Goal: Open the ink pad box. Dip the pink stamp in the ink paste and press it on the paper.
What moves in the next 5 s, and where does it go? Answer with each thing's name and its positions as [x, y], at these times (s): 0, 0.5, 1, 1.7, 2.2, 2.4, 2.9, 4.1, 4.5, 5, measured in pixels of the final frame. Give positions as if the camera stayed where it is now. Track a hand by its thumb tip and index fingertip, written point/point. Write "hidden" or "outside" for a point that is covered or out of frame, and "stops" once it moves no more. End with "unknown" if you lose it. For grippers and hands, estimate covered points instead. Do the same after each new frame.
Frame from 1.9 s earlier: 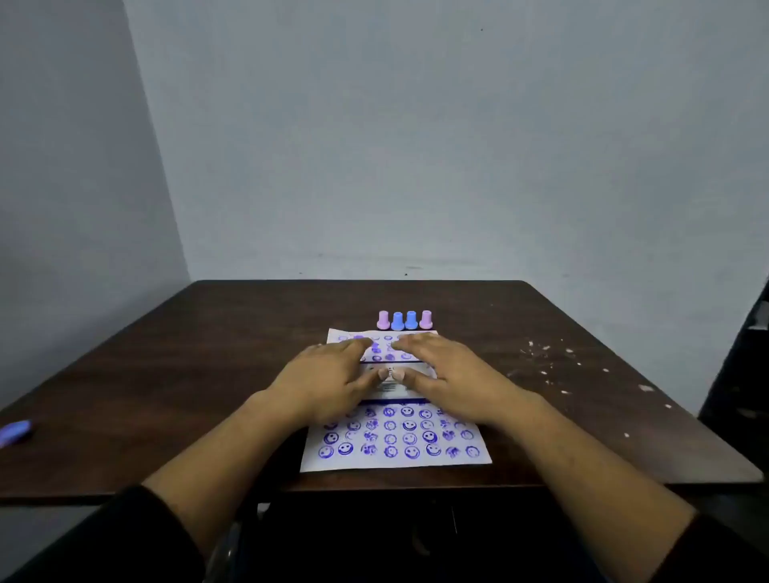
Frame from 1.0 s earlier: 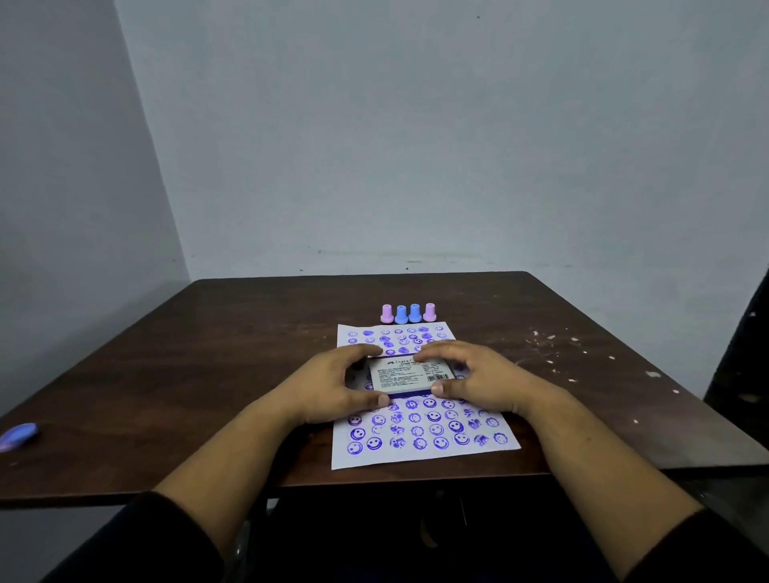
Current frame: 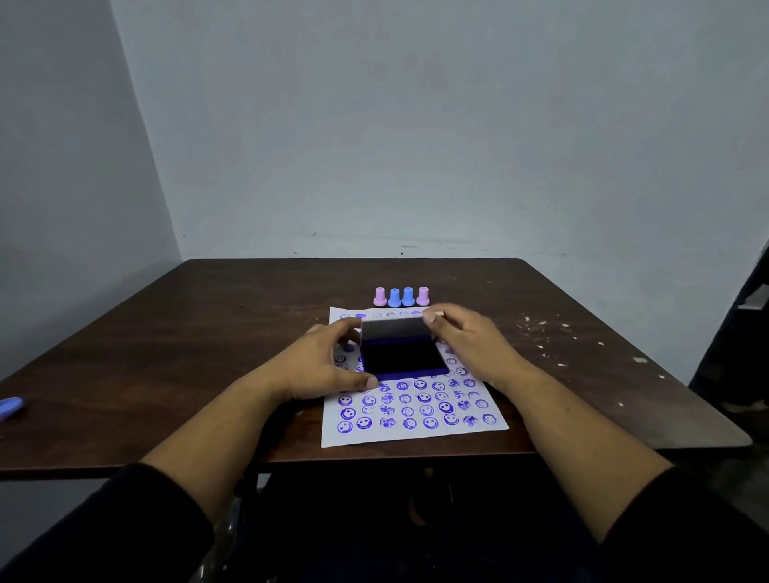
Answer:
purple ink pad with white lid: [402, 353] [402, 351] [402, 351] [400, 350] [400, 348] [398, 348] [396, 348] [336, 345] stops
pink stamp: [423, 296] [423, 296] [423, 296] [423, 296] [423, 296] [423, 296] [421, 287] [447, 373] [435, 355] [345, 323]
left hand: [375, 378]/[369, 321] [376, 378]/[363, 323] [376, 376]/[362, 330] [377, 375]/[366, 327] [377, 375]/[366, 330] [376, 376]/[364, 336] [378, 374]/[365, 333] [316, 369]/[310, 334] stops
right hand: [427, 312]/[420, 316] [437, 314]/[432, 317] [433, 323]/[425, 327] [427, 323]/[426, 344] [438, 290]/[440, 280] [425, 293]/[424, 276] [423, 287]/[422, 278] [452, 382]/[446, 359] [435, 358]/[446, 349] [348, 327]/[352, 321]

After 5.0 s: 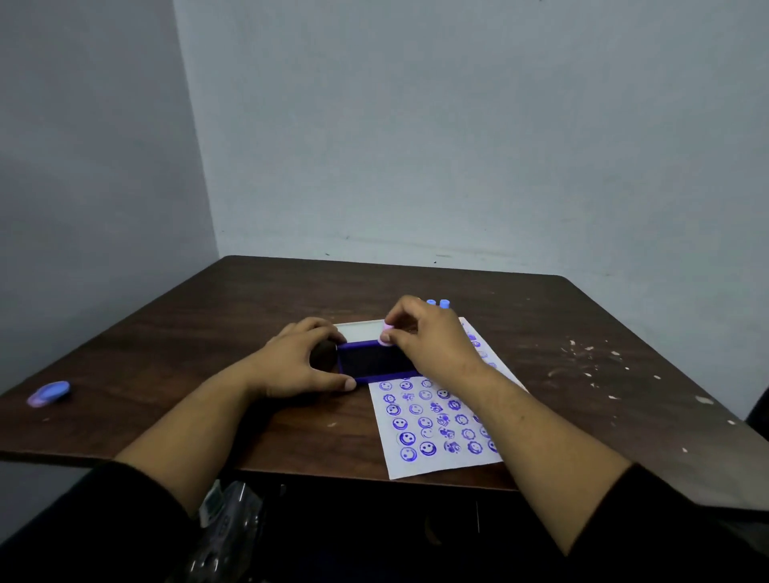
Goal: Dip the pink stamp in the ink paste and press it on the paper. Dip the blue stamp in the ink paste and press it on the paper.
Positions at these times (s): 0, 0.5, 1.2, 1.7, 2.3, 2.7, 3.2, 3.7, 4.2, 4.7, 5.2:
pink stamp: [387, 335] [388, 350] [387, 349] [407, 360] [417, 455] [411, 463] [407, 470] [409, 471] [421, 432] [449, 320] [457, 298]
right hand: [385, 337]/[390, 332] [390, 343]/[392, 346] [388, 348]/[392, 345] [412, 359]/[417, 353] [429, 454]/[431, 443] [427, 460]/[426, 448] [418, 462]/[422, 459] [418, 462]/[421, 458] [429, 427]/[438, 416] [453, 316]/[463, 303] [463, 296]/[466, 279]

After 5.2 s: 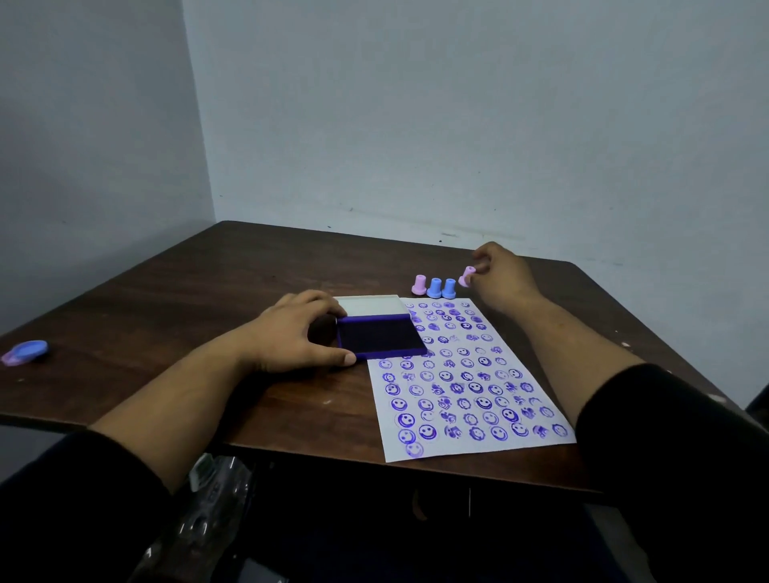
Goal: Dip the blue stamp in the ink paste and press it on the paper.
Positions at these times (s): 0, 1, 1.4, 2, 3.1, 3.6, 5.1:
blue stamp: [449, 288] [448, 288] [443, 264] [378, 333] [379, 334] [378, 334] [443, 446]
right hand: [471, 276]/[475, 258] [450, 291]/[445, 274] [453, 265]/[451, 257] [383, 331]/[384, 326] [382, 332]/[382, 328] [383, 332]/[383, 328] [451, 435]/[452, 421]

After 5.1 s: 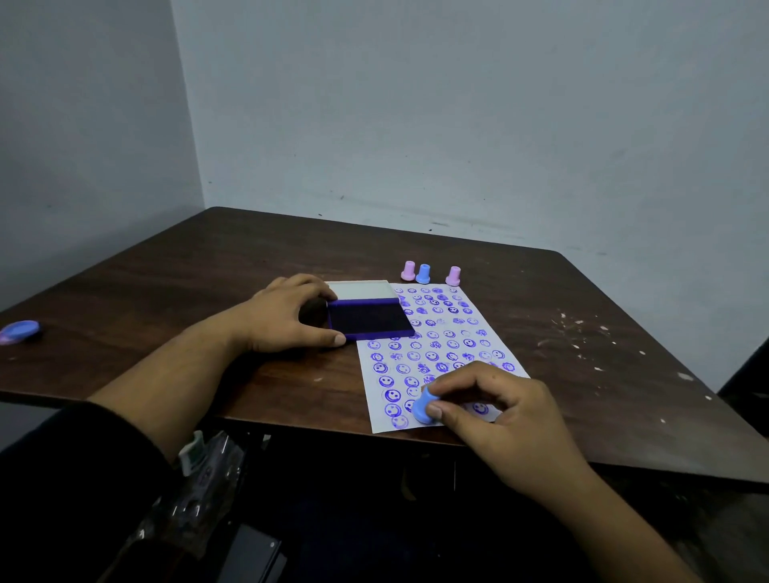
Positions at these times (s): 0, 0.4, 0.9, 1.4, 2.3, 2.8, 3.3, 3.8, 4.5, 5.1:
blue stamp: [424, 406] [421, 411] [418, 414] [418, 415] [419, 408] [445, 266] [441, 259] [435, 269] stops
blue stamp: [424, 274] [424, 274] [424, 274] [424, 274] [424, 274] [424, 274] [424, 274] [424, 274] [422, 273] [399, 255]
right hand: [435, 408]/[436, 394] [432, 414]/[432, 402] [428, 416]/[429, 408] [428, 417]/[427, 408] [428, 408]/[429, 403] [452, 267]/[456, 262] [454, 260]/[448, 254] [447, 270]/[438, 248] [419, 275]/[420, 264] [406, 257]/[403, 248]

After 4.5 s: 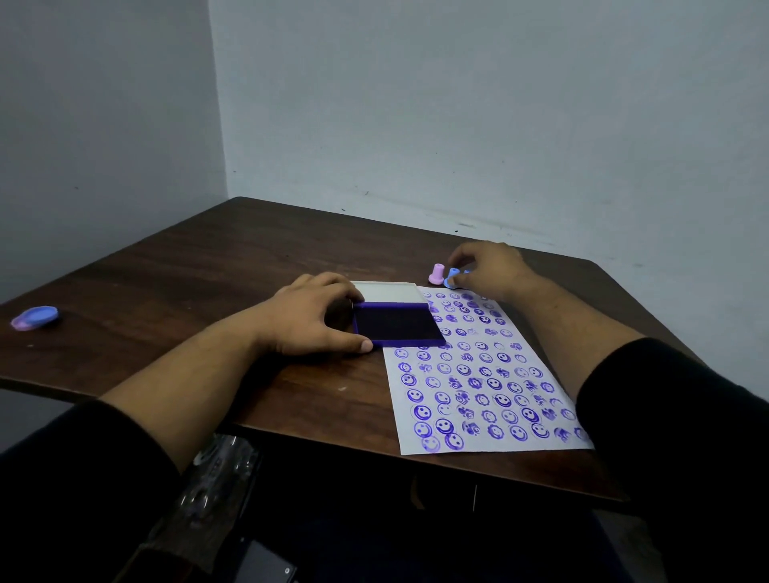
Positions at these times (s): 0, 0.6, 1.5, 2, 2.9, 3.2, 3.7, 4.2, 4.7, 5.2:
blue stamp: [453, 278] [433, 258] [405, 319] [405, 319] [406, 318] [423, 283] [480, 286] [499, 431] [487, 440] [484, 445]
right hand: [449, 280]/[450, 267] [438, 260]/[437, 251] [413, 311]/[409, 309] [409, 311]/[406, 310] [414, 311]/[414, 313] [429, 284]/[428, 280] [485, 288]/[489, 279] [508, 428]/[511, 413] [496, 436]/[497, 429] [491, 440]/[492, 435]

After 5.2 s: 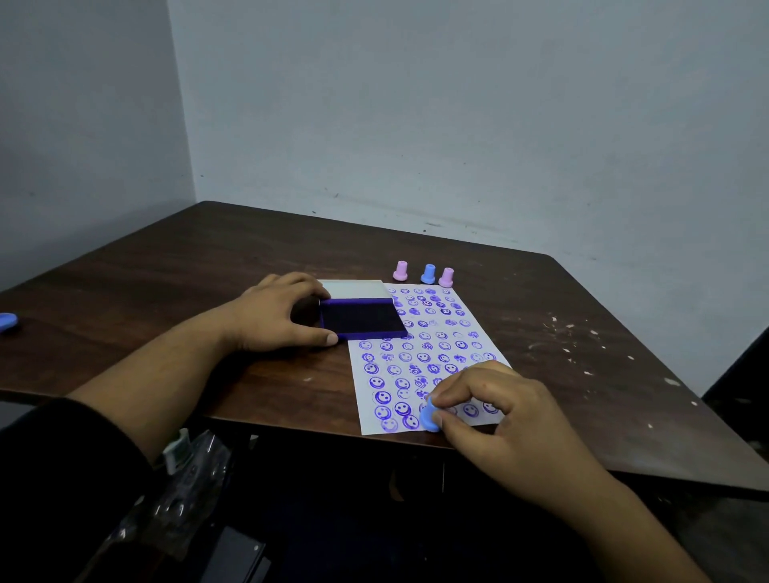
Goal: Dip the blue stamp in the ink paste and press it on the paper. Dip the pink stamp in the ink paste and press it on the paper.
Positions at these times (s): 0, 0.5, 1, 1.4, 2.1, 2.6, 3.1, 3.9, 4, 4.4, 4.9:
blue stamp: [430, 416] [430, 415] [431, 415] [462, 353] [419, 239] [412, 266] [409, 272] [412, 271] [412, 271] [413, 271] hidden
pink stamp: [400, 270] [400, 270] [400, 270] [400, 270] [400, 270] [400, 270] [400, 270] [396, 271] [397, 271] [399, 209] [367, 296]
right hand: [442, 416]/[442, 411] [441, 417]/[441, 412] [439, 416]/[441, 410] [470, 358]/[475, 338] [428, 236]/[421, 231] [419, 266]/[413, 248] [415, 270]/[419, 269] [396, 271]/[394, 266] [399, 271]/[396, 269] [399, 212]/[408, 198] [367, 295]/[375, 291]

